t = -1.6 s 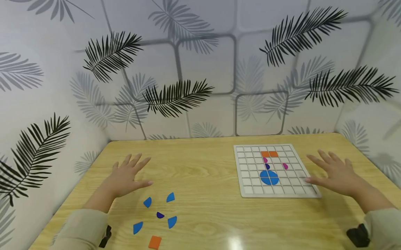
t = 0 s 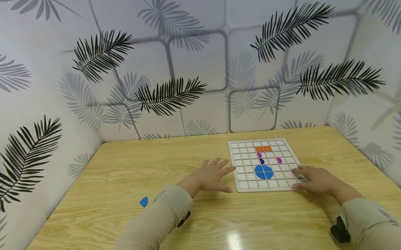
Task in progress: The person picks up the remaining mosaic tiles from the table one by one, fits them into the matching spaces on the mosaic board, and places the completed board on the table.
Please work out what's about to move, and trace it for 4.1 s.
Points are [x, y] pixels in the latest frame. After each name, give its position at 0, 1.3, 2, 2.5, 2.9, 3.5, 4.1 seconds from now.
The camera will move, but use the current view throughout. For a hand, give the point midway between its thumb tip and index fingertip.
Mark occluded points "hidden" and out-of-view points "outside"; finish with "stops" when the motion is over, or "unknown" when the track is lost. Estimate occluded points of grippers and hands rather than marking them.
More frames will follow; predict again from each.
white grid mosaic board: [267, 164] [266, 164] [261, 167] [251, 170] [241, 173] [232, 176] [226, 177]
left hand: [232, 174] [244, 176] [238, 178] [229, 182] [219, 185] unknown
right hand: [285, 174] [284, 175] [278, 178] [271, 181] [264, 185] [258, 188] [257, 191]

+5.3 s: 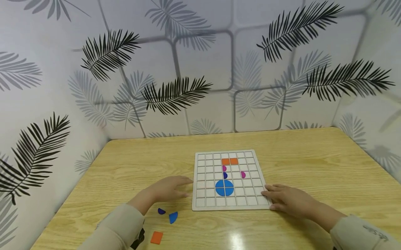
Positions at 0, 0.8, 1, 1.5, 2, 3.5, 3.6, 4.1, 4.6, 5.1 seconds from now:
blue quarter-circle tile: [149, 198] [149, 198] [149, 198] [149, 198] [149, 198] [161, 196] [163, 195] [180, 192] [200, 189] [218, 190]
left hand: [193, 183] [168, 185] [162, 187] [157, 190] [157, 192] [167, 186] [170, 186] [185, 183] [203, 182] [220, 183]

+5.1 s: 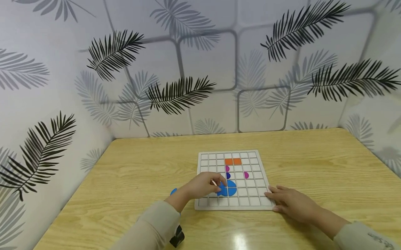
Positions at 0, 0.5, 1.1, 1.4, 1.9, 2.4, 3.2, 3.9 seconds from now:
blue quarter-circle tile: [221, 190] [236, 188] [246, 187] [250, 189] stops
left hand: [223, 183] [237, 180] [247, 180] [251, 182] [254, 184] [253, 183] [250, 184] [243, 181]

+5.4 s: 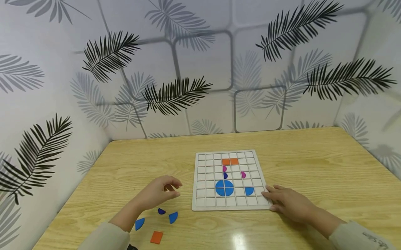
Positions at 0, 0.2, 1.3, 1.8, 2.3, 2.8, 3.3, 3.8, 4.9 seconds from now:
blue quarter-circle tile: [139, 224] [139, 224] [141, 222] [140, 220] [142, 219] [146, 211] [166, 201] [193, 194] [229, 184]
left hand: [184, 184] [176, 188] [148, 213] [148, 213] [149, 212] [154, 204] [172, 195] [196, 188] [228, 177]

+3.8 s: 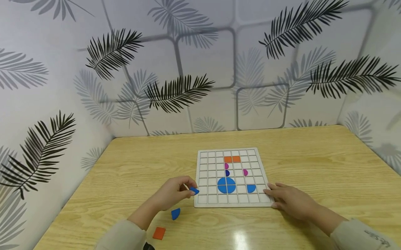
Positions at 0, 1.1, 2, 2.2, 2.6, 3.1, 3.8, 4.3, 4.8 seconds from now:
blue quarter-circle tile: [194, 191] [230, 182] [241, 186] [242, 187] stops
left hand: [198, 186] [230, 175] [241, 178] [242, 178] [243, 181] stops

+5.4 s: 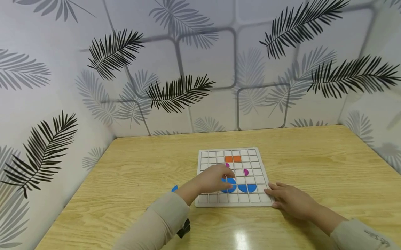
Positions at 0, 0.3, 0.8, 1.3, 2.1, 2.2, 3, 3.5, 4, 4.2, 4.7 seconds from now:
blue quarter-circle tile: [175, 188] [175, 188] [175, 188] [175, 188] [176, 188] [176, 188] [176, 188] [184, 183] [202, 178] [208, 177] [221, 176]
left hand: [232, 178] [219, 177] [199, 176] [185, 178] [180, 184] [179, 184] [180, 182] [188, 176] [204, 171] [210, 171] [222, 170]

